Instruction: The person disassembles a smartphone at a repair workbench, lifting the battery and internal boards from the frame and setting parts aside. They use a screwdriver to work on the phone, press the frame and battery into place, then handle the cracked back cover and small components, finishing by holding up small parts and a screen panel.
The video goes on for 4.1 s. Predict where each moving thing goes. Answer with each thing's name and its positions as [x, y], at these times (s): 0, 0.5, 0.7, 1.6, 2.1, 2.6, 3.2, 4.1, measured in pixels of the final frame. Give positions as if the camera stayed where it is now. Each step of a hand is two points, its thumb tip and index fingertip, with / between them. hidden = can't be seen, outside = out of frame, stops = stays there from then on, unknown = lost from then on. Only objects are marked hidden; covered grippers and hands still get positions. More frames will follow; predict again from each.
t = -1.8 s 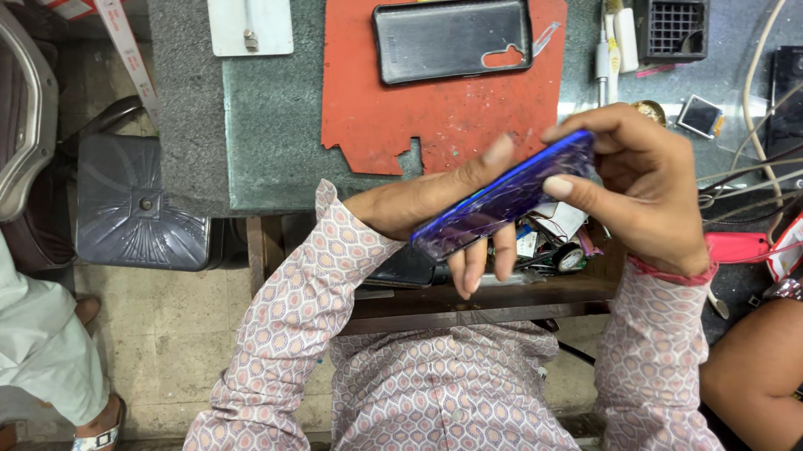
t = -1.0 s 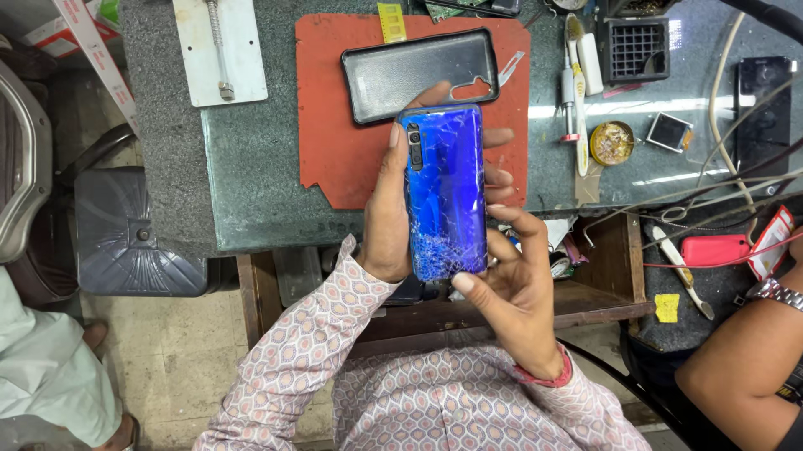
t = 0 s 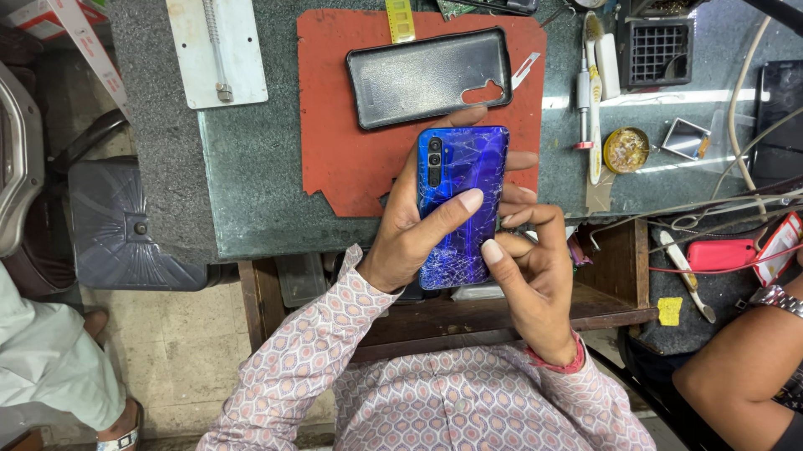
blue smartphone with cracked glass: [460, 205] [462, 191] [513, 178] [547, 206] [587, 203] [598, 208] [499, 227] [458, 248]
black phone case: [429, 78] [429, 78] [429, 78] [444, 96] [394, 63] [383, 130] [439, 215] [445, 235]
left hand: [476, 195]/[479, 110] [487, 185]/[468, 104] [554, 204]/[513, 117] [412, 101]/[399, 85] [347, 117]/[368, 59] [349, 168]/[380, 127] [444, 223]/[456, 172] [450, 268]/[449, 227]
right hand: [493, 250]/[513, 222] [469, 289]/[517, 225] [495, 284]/[527, 226] [567, 240]/[565, 203] [591, 241]/[600, 215] [602, 242]/[614, 223] [520, 260]/[523, 217] [531, 267]/[558, 235]

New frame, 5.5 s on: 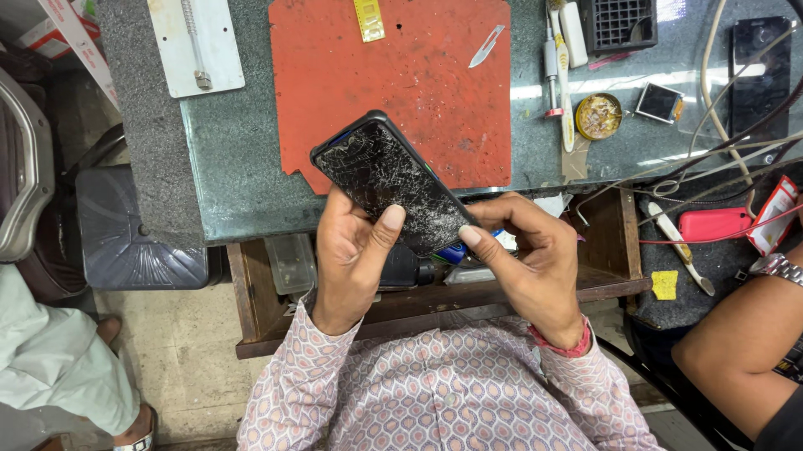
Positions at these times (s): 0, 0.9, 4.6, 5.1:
blue smartphone with cracked glass: [393, 185] [410, 189] hidden hidden
black phone case: [394, 183] [409, 189] hidden hidden
left hand: [395, 212]/[384, 169] [406, 198]/[408, 156] unknown
right hand: [465, 234]/[464, 213] [449, 228]/[442, 190] [483, 77]/[500, 25] [482, 47]/[469, 49]

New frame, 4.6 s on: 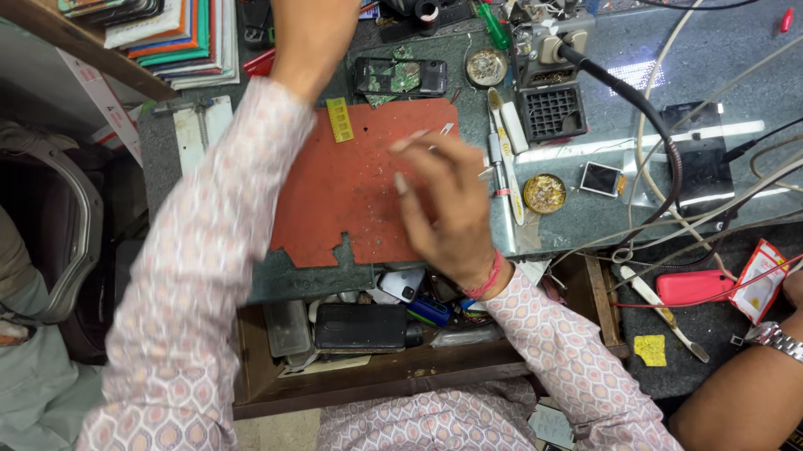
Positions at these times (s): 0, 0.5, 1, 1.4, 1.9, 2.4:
blue keypad circuit board with small screen: hidden [363, 199] [305, 217] [296, 233] [280, 235] [18, 241]
clear plastic bag of white keypad membranes: hidden [377, 171] [330, 171] [323, 192] [315, 192] [77, 195]
right hand: [405, 180]/[405, 147] [397, 161]/[393, 160] [355, 155]/[356, 161] [338, 188]/[344, 179] [337, 197]/[333, 178] [253, 404]/[232, 387]

